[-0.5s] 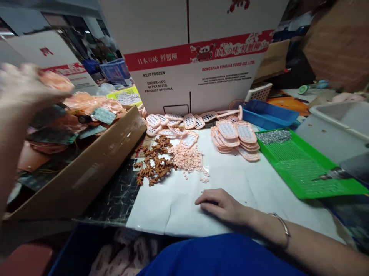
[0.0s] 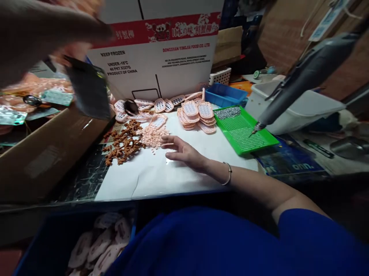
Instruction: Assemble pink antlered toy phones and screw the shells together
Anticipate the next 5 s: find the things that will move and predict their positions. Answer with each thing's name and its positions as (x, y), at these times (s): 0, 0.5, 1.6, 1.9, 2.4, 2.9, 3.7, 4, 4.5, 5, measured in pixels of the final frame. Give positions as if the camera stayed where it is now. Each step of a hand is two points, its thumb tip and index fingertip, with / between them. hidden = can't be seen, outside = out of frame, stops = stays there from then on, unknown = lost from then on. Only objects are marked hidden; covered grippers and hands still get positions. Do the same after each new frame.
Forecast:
pink phone back shell: hidden (175, 163) (188, 171) (188, 171) (188, 171) (188, 171) (188, 171) (188, 171) (188, 171) (195, 170)
green circuit board: hidden (187, 179) (182, 190) (165, 179) (170, 179) (165, 170) (173, 165) (180, 161) (188, 145) (197, 148)
small round speaker: hidden (205, 168) (206, 170) (194, 161) (193, 166) (191, 167) (195, 166) stops
right hand: (166, 157)/(162, 140) (202, 161)/(197, 156) (204, 169)/(203, 169) (192, 161)/(190, 161) (191, 164)/(193, 166) (192, 163)/(194, 167) (180, 158)/(177, 155) (176, 152)/(170, 150) (182, 146)/(188, 147) (195, 147)/(194, 147)

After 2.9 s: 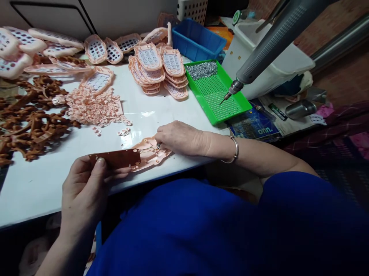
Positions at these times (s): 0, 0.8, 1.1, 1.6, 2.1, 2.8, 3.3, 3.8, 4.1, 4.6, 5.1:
pink phone back shell: (151, 153) (151, 153) (151, 153) (151, 153) (162, 152) stops
green circuit board: (115, 160) (121, 155) (133, 145) (150, 118) (164, 121) (172, 130) (173, 126) (176, 136) (177, 137) (168, 130) (162, 129)
left hand: (111, 158)/(104, 161) (120, 156)/(112, 151) (130, 151)/(121, 143) (150, 148)/(130, 127) (163, 144)/(157, 149) (161, 150)/(159, 154) (162, 151)/(160, 154) (159, 149)/(158, 153) (161, 150)/(159, 151) (162, 151)/(160, 154) (159, 149)/(159, 152)
right hand: (160, 141)/(163, 145) (133, 142)/(131, 136) (125, 132)/(115, 130) (140, 120)/(149, 120) (160, 121)/(160, 119) (168, 132)/(173, 129) (169, 126)/(175, 124) (175, 138)/(177, 135) (177, 140)/(178, 136) (166, 132)/(171, 124) (163, 129)/(157, 110)

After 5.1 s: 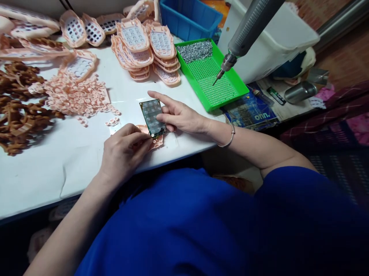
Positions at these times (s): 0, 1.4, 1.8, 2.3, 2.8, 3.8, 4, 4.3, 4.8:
pink phone back shell: (151, 139) (152, 141) (150, 142) (142, 145) (140, 144) (148, 143) stops
green circuit board: (153, 117) hidden (140, 124) (140, 127) (143, 130) (153, 135) stops
left hand: (150, 138)/(151, 141) (149, 140)/(153, 138) (146, 147)/(149, 145) (135, 151)/(137, 138) (139, 150)/(106, 110) (156, 149)/(113, 106) (157, 148)/(113, 107) (157, 149)/(114, 107) (156, 150)/(117, 109)

